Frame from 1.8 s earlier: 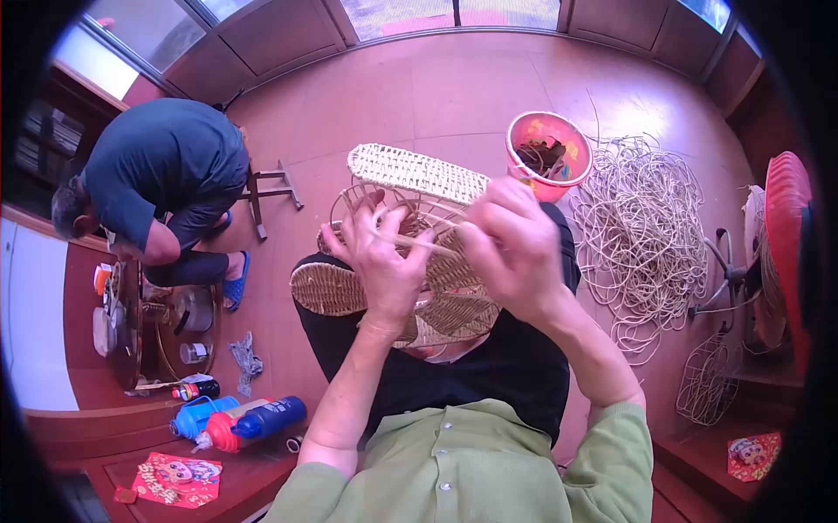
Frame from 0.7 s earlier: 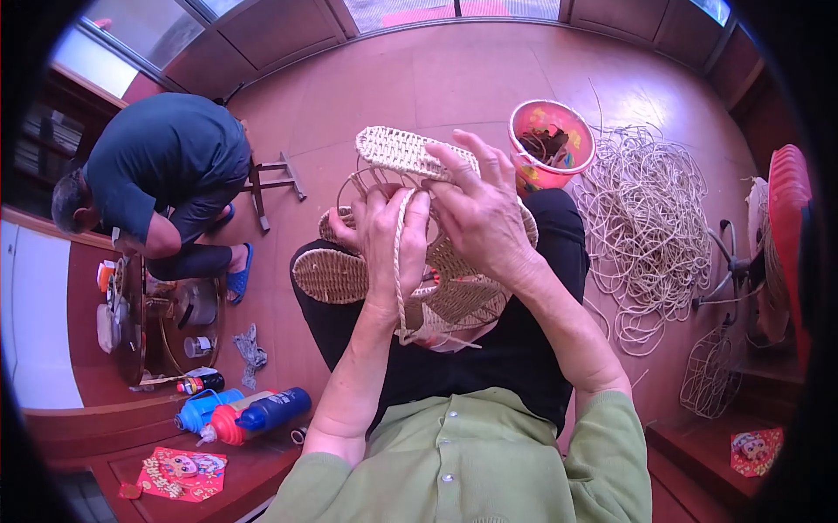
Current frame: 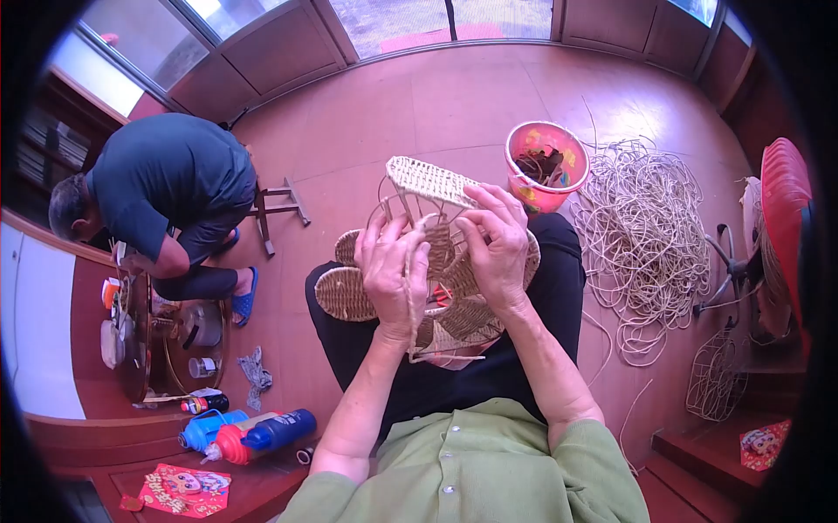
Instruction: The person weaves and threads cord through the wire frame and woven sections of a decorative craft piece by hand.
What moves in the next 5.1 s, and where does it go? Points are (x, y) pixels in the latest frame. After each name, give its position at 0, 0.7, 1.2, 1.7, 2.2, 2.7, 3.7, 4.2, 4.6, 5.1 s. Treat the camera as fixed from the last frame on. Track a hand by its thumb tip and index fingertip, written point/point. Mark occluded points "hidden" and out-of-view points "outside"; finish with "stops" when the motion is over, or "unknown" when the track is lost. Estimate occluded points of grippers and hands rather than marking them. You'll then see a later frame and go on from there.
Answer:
woven wire-frame basket with flower petals: (435, 259) (435, 263) (433, 264) (445, 262) (432, 264) (427, 261) (424, 259) (419, 260) stops
beige weaving cord strand: (410, 277) (419, 276) (380, 269) (445, 256) (506, 241) (436, 251) (373, 199) (338, 261) (311, 223) (362, 273)
left hand: (427, 245)/(419, 230) (444, 245)/(441, 224) (392, 202)/(410, 199) (451, 239)/(445, 230) (422, 217)/(419, 210) (412, 193)/(388, 173) (335, 241)/(309, 213) (375, 212)/(331, 160) (382, 215)/(357, 164) (379, 207)/(362, 147)
right hand: (457, 224)/(463, 219) (456, 220)/(454, 213) (455, 224)/(457, 216) (480, 234)/(480, 241) (541, 290)/(530, 260) (441, 234)/(428, 206) (422, 231)/(415, 218) (391, 224)/(395, 221) (394, 224)/(399, 219) (405, 248)/(395, 231)

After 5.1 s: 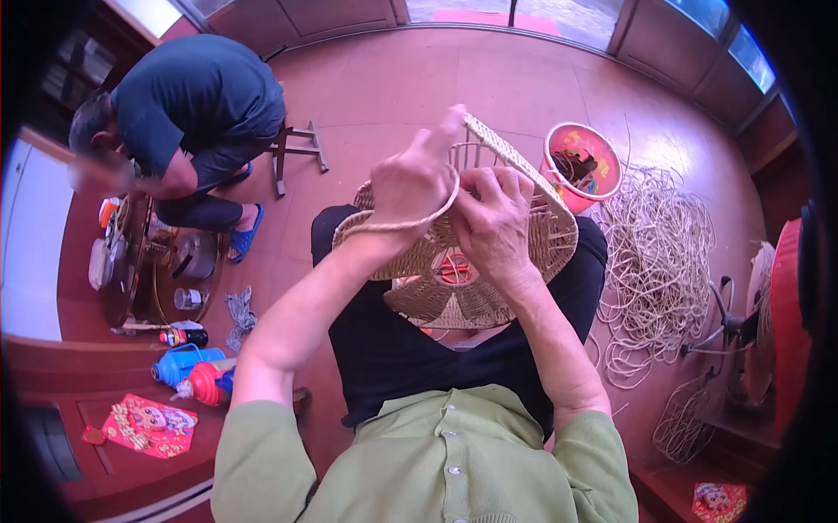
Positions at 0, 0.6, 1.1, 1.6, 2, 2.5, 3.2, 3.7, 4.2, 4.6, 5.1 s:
beige weaving cord strand: (399, 225) (405, 213) (400, 254) (504, 161) (464, 245) (419, 229) (484, 185) (405, 186) (533, 155) (406, 150) (417, 168)
left hand: (430, 162)/(432, 96) (386, 259)/(354, 176) (399, 183)/(388, 131) (423, 198)/(400, 140) (420, 179)/(391, 137) (413, 282)/(375, 212) (449, 170)/(453, 176) (445, 185)/(453, 180) (474, 182)/(469, 180) (460, 177)/(452, 186) (471, 210)/(465, 187)
right hand: (450, 209)/(446, 190) (435, 220)/(436, 192) (393, 340)/(406, 322) (537, 184)/(514, 169) (438, 221)/(456, 160) (447, 243)/(454, 196) (464, 188)/(460, 176) (464, 205)/(476, 208) (594, 157)/(574, 149) (485, 193)/(468, 164) (488, 208)/(494, 201)

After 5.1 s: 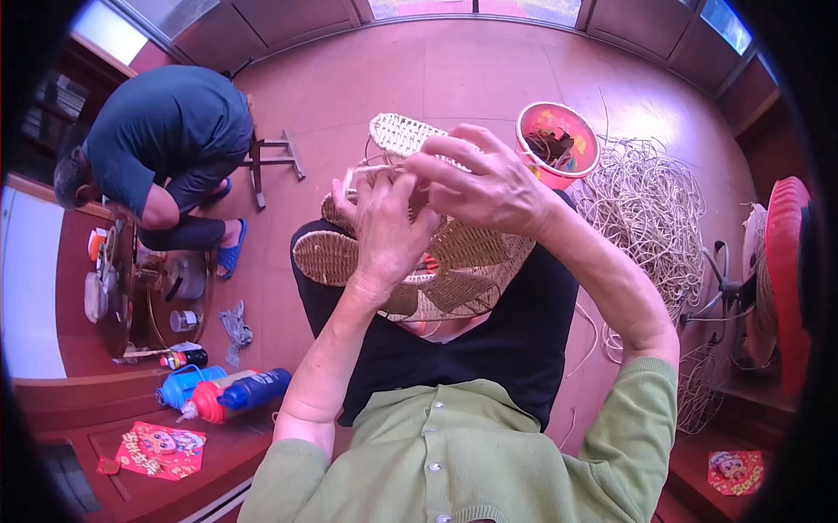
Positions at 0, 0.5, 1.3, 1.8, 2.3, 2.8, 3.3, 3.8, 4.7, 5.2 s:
beige weaving cord strand: (367, 170) (445, 185) (424, 172) (440, 178) (409, 153) (398, 155) (389, 181) (394, 154) (373, 178) (375, 198)
left hand: (428, 205)/(420, 183) (450, 189)/(429, 186) (423, 174)/(418, 169) (432, 184)/(426, 181) (410, 171)/(400, 161) (405, 159)/(356, 114) (390, 198)/(349, 171) (380, 167)/(369, 118) (361, 180)/(368, 181) (371, 232)/(372, 231)
right hand: (444, 201)/(447, 194) (473, 199)/(476, 186) (447, 193)/(443, 174) (469, 176)/(476, 170) (443, 212)/(435, 170) (438, 199)/(427, 165) (425, 212)/(415, 186) (398, 185)/(393, 170) (411, 207)/(398, 176) (392, 230)/(376, 209)

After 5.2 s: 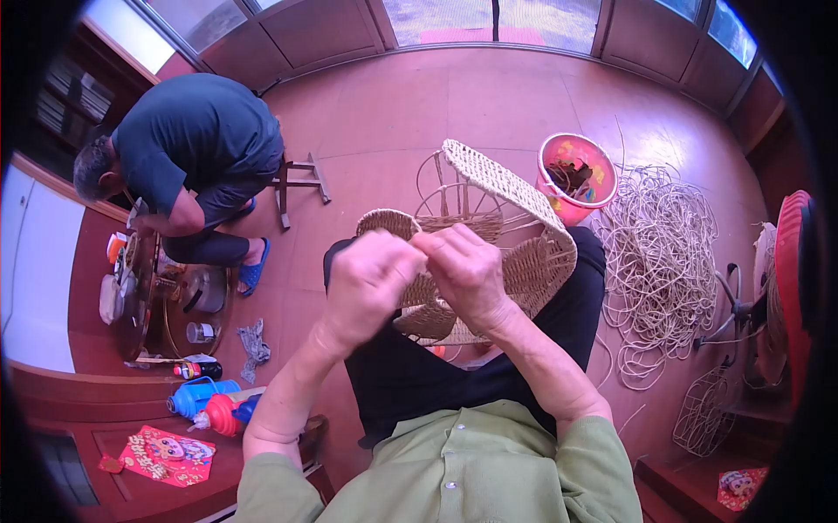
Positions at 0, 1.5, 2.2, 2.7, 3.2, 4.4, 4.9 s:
beige weaving cord strand: (415, 226) (412, 206) (438, 212) (412, 233) (432, 212) (450, 211) (466, 206)
left hand: (411, 258)/(411, 257) (406, 197)/(418, 210) (415, 218)/(414, 194) (409, 253)/(369, 196) (417, 215)/(432, 214) (437, 203)/(440, 199) (444, 200)/(446, 197)
right hand: (429, 256)/(416, 236) (440, 243)/(449, 185) (465, 223)/(460, 220) (417, 239)/(418, 216) (447, 216)/(450, 209) (462, 232)/(468, 228) (482, 214)/(484, 200)

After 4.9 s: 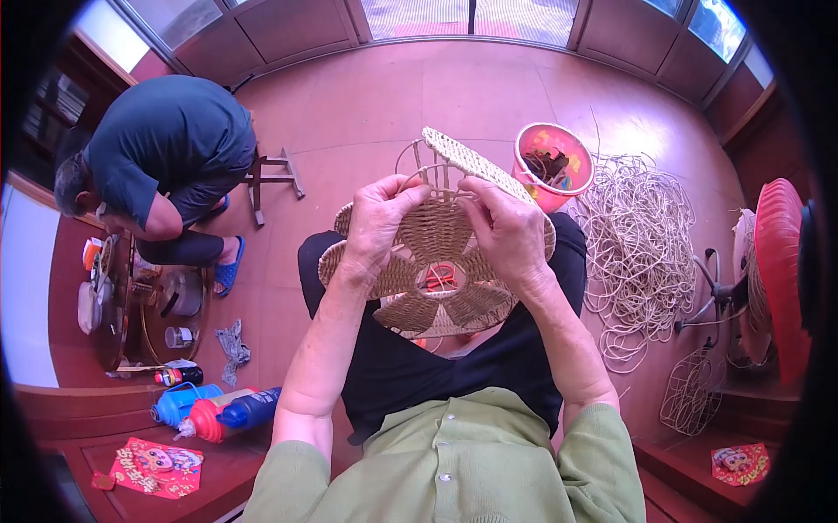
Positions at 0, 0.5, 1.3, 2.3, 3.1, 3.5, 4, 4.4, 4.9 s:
woven wire-frame basket with flower petals: (441, 239) (445, 233) (488, 232) (490, 235) (466, 236) (461, 234) (470, 256) (494, 261) (460, 269)
beige weaving cord strand: (448, 192) (442, 193) (425, 184) (425, 182) (425, 184) (427, 188) stops
left hand: (424, 187)/(427, 184) (424, 191)/(428, 191) (417, 192)/(418, 187) (408, 191)/(413, 181) (414, 190)/(417, 182) (413, 198)/(429, 186) (413, 200)/(416, 195) (403, 200)/(418, 202) (430, 203)/(434, 195)
right hand: (465, 199)/(466, 185) (457, 200)/(461, 189) (438, 189)/(442, 186) (437, 185)/(449, 187) (433, 194)/(437, 187) (437, 203)/(437, 186) (435, 209)/(445, 205) (445, 214)/(444, 205) (450, 207)/(450, 201)

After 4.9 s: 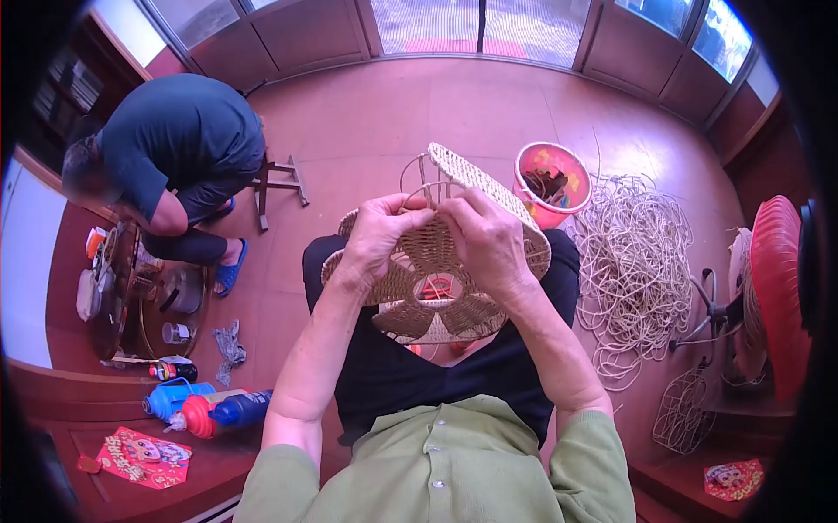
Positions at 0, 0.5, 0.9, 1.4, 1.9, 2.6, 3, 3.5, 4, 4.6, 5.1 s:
beige weaving cord strand: (431, 201) (430, 211) (406, 206) hidden hidden hidden hidden hidden hidden hidden hidden
left hand: (428, 213)/(433, 206) (417, 204)/(424, 203) (399, 205)/(404, 207) (396, 204)/(396, 206) (393, 206)/(396, 201) (406, 223)/(406, 201) unknown
right hand: (446, 217)/(447, 211) (450, 230)/(445, 212) (433, 238)/(418, 203) (492, 228)/(483, 202) (474, 232)/(461, 201) (441, 231)/(430, 195) (483, 239)/(480, 210) (561, 256)/(557, 238) (542, 241)/(549, 215) (543, 214)/(542, 195) (568, 355)/(573, 357)

